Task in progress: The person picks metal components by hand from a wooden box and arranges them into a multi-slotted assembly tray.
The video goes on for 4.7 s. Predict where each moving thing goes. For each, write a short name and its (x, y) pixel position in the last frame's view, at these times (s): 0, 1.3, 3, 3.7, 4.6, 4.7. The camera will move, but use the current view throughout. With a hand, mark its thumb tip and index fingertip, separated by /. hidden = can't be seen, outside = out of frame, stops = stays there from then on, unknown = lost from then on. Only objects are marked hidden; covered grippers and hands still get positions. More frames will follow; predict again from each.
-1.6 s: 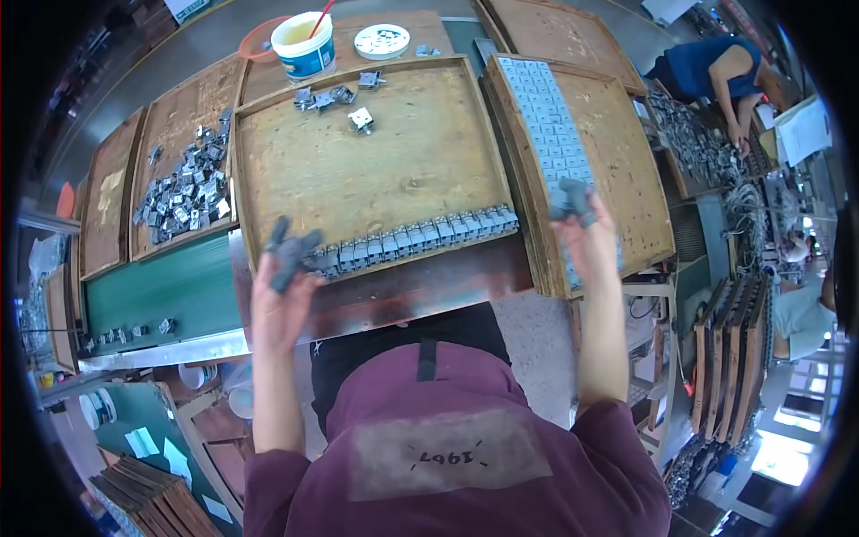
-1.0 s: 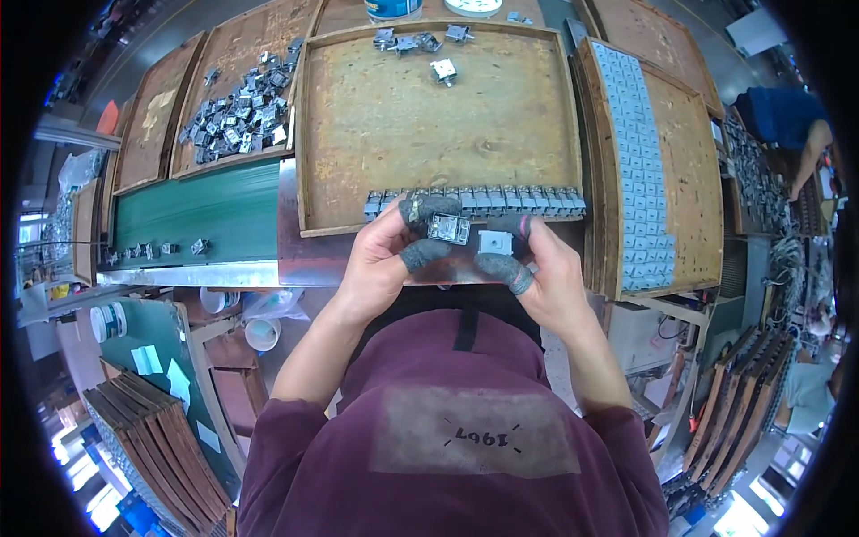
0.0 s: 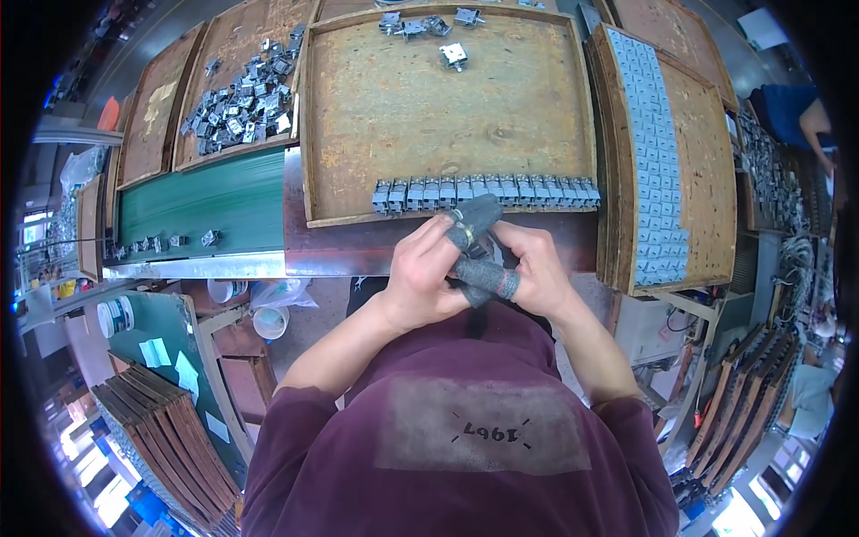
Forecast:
metal switch housing: (481, 250) hidden (358, 200) stops
metal switch housing: (454, 56) (445, 62) (438, 233) (443, 226) (336, 191) (348, 198)
blue-gray cover plate: hidden (671, 225) (464, 234) (459, 233) hidden hidden
left hand: (488, 275)/(485, 211) (463, 77)/(433, 57) (435, 251)/(439, 209) (458, 259)/(440, 185) (330, 210)/(348, 185) (339, 213)/(356, 193)
right hand: (468, 274)/(479, 246) (684, 216)/(685, 206) (473, 245)/(474, 219) (444, 259)/(458, 220) (683, 247)/(683, 244) (684, 241)/(680, 240)

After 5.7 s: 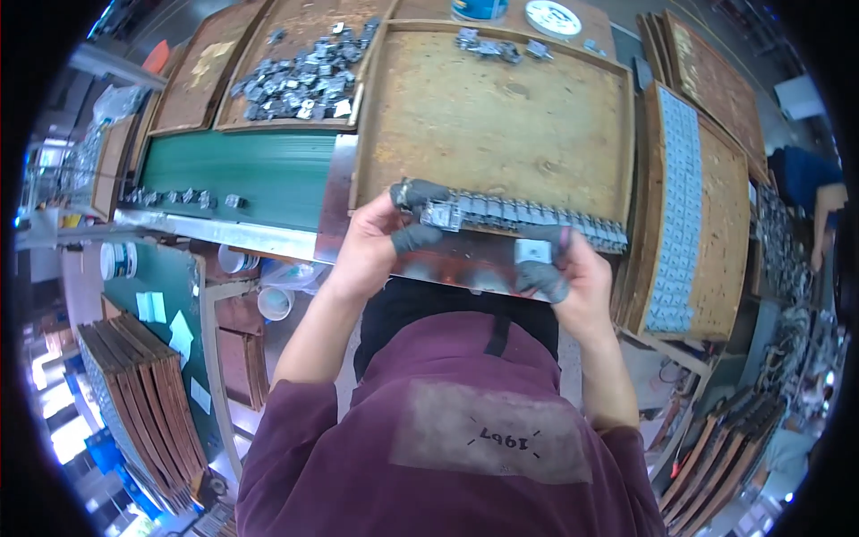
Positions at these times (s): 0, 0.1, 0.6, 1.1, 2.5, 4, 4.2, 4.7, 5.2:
metal switch housing: (442, 215) (470, 232) (519, 249) (512, 264) (386, 196) stops
metal switch housing: (467, 38) (467, 38) (467, 38) (467, 38) (467, 38) (521, 241) (536, 236) (518, 258) (370, 187)
blue-gray cover plate: (533, 251) (526, 255) (533, 254) (526, 268) hidden hidden hidden hidden hidden
blue-gray cover plate: hidden hidden hidden hidden (698, 322) (543, 252) (545, 241) hidden hidden
left hand: (434, 230)/(435, 189) (459, 249)/(464, 205) (505, 268)/(526, 227) (519, 291)/(524, 229) (438, 98)/(436, 74) (511, 262)/(532, 226) (513, 267)/(538, 211) (516, 286)/(529, 223) (350, 201)/(365, 175)
right hand: (523, 266)/(528, 238) (515, 270)/(538, 249) (537, 264)/(550, 243) (509, 276)/(529, 245) (700, 317)/(700, 316) (547, 273)/(557, 249) (552, 259)/(559, 237) (498, 281)/(510, 255) (620, 257)/(621, 246)

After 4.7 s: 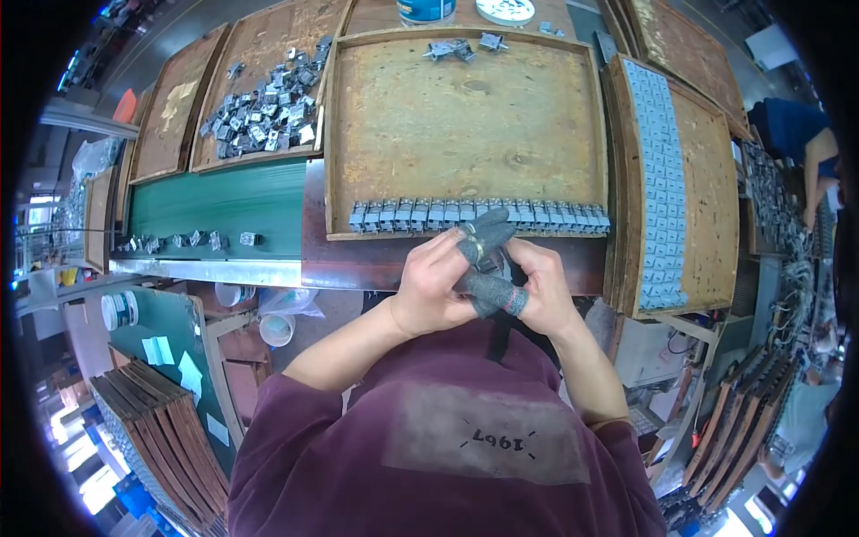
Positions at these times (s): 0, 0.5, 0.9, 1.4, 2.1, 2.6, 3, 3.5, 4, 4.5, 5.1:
metal switch housing: (494, 262) (347, 207) (336, 214) (349, 216) stops
metal switch housing: (442, 50) (442, 50) (442, 50) (440, 52) (473, 172) (480, 233) (516, 239) (570, 269) (600, 171) (600, 193) (604, 191)
blue-gray cover plate: hidden hidden hidden (680, 309) (584, 238) (516, 243) (523, 240) hidden hidden hidden hidden
blue-gray cover plate: hidden hidden hidden hidden hidden hidden hidden hidden hidden (672, 111) (690, 109)
left hand: (498, 289)/(501, 226) (332, 223)/(343, 195) (312, 228)/(342, 203) (436, 77)/(430, 53) (478, 187)/(482, 163) (479, 253)/(484, 215) (503, 262)/(519, 213) (549, 290)/(566, 232) (579, 186)/(586, 161) (579, 212)/(580, 189) (488, 62)/(470, 48)
right hand: (478, 287)/(489, 259) (605, 244)/(605, 232) (712, 287)/(714, 283) (679, 304)/(688, 299) (583, 241)/(581, 223) (519, 257)/(534, 232) (534, 255)/(540, 231) (533, 292)/(549, 271) (664, 236)/(663, 233) (673, 109)/(671, 109) (697, 95)/(694, 89)

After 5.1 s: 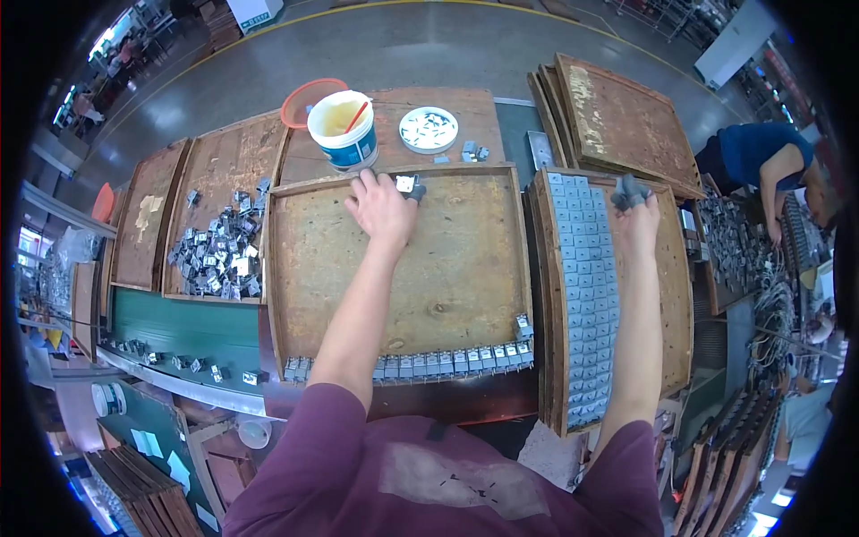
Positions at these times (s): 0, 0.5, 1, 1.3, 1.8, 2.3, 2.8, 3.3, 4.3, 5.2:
metal switch housing: (405, 185) (444, 243) (463, 370) (473, 381) (484, 374) (494, 372) (495, 355) (502, 385) (512, 326) (512, 326)
metal switch housing: (380, 201) (380, 201) (380, 201) (380, 201) (380, 201) (380, 201) (380, 201) (380, 201) (380, 201) (419, 288)
blue-gray cover plate: (624, 200) (553, 316) (496, 375) (496, 383) (499, 377) (505, 377) (505, 359) hidden hidden hidden
blue-gray cover plate: hidden hidden hidden hidden hidden hidden hidden hidden (604, 187) (532, 329)
left hand: (408, 198)/(389, 185) (454, 257)/(452, 232) (456, 378)/(464, 342) (467, 390)/(478, 359) (472, 382)/(484, 350) (478, 383)/(490, 351) (482, 386)/(494, 333) (498, 414)/(506, 364) (410, 232)/(394, 205) (435, 298)/(430, 256)
right hand: (631, 183)/(628, 174) (551, 307)/(555, 287) (493, 384)/(514, 360) (497, 393)/(508, 375) (501, 388)/(512, 370) (503, 387)/(519, 374) (509, 371)/(516, 355) (484, 402)/(497, 380) (602, 178)/(608, 181) (537, 316)/(538, 303)

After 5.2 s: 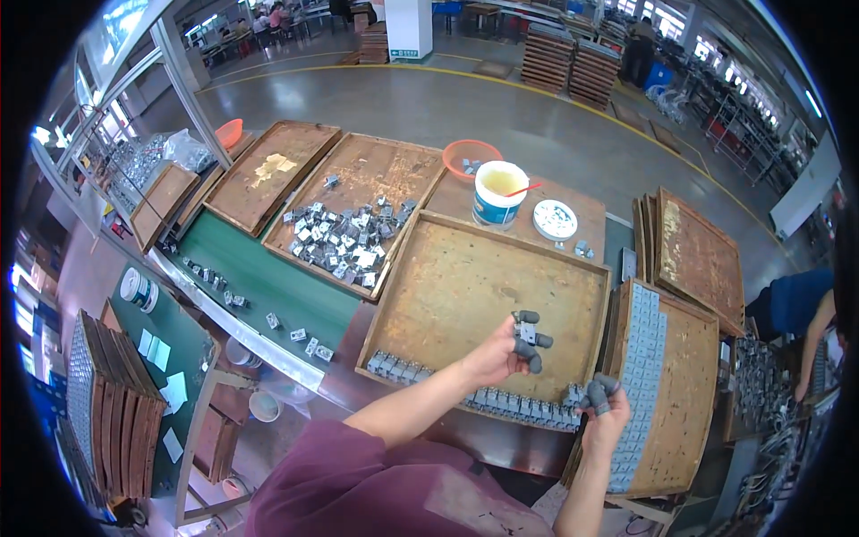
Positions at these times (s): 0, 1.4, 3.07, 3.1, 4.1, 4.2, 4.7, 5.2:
metal switch housing: (526, 333) (493, 405) (540, 428) (540, 427) (561, 393) stops
metal switch housing: hidden hidden hidden hidden hidden (309, 343) (316, 309) (465, 245)
bunch of metal housings: (311, 345) (311, 345) (311, 345) (311, 345) (311, 345) (304, 340) (316, 309) (464, 245)
blue-gray cover plate: (591, 396) (541, 424) hidden hidden hidden hidden hidden hidden
blue-gray cover plate: hidden hidden hidden hidden (668, 331) (650, 348) (602, 398) (566, 418)
left hand: (531, 347)/(535, 316) (497, 413)/(504, 398) (533, 448)/(557, 411) (533, 447)/(557, 411) (350, 337)/(344, 318) (329, 341)/(308, 314) (326, 306)/(321, 307) (472, 253)/(467, 236)
right hand: (599, 385)/(601, 377) (529, 434)/(548, 410) (531, 435)/(544, 432) (533, 434)/(547, 432) (674, 320)/(678, 309) (656, 339)/(658, 323) (610, 394)/(611, 380) (573, 415)/(578, 401)

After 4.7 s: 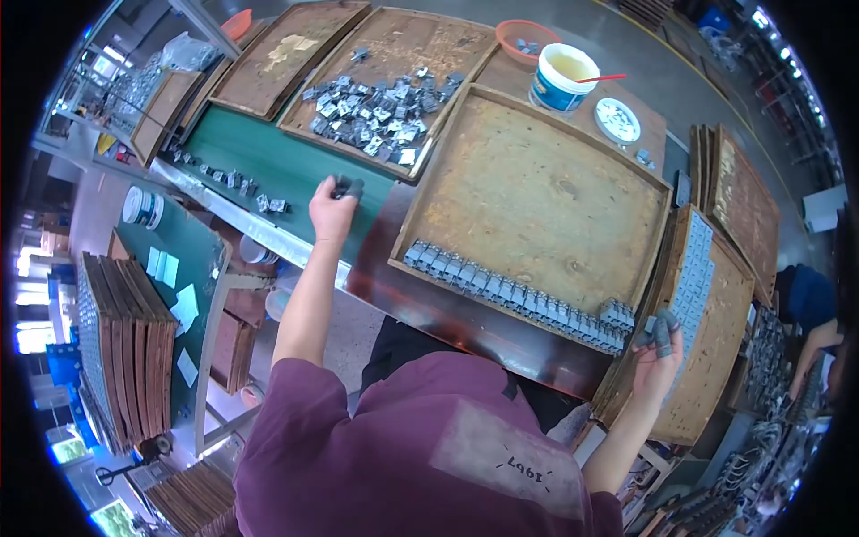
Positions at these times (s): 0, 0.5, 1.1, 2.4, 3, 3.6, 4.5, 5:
metal switch housing: (344, 189) (523, 126) (520, 154) (573, 301) (588, 325) (593, 330) (585, 302) (598, 306)
bunch of metal housings: (344, 189) (523, 126) (528, 150) (515, 148) stops
blue-gray cover plate: (652, 326) (617, 341) (611, 338) (591, 328) (596, 336) (593, 342) hidden hidden
blue-gray cover plate: hidden hidden hidden hidden hidden hidden (705, 268) (722, 282)
left hand: (355, 186)/(349, 187) (529, 137)/(525, 117) (519, 175)/(519, 154) (556, 313)/(572, 278) (568, 331)/(590, 309) (584, 363)/(616, 303) (569, 305)/(577, 296) (486, 176)/(486, 162)
right hand: (661, 325)/(663, 309) (625, 339)/(631, 325) (612, 332)/(619, 325) (582, 335)/(599, 324) (593, 350)/(609, 337) (575, 346)/(599, 332) (711, 269)/(707, 270) (731, 269)/(730, 268)

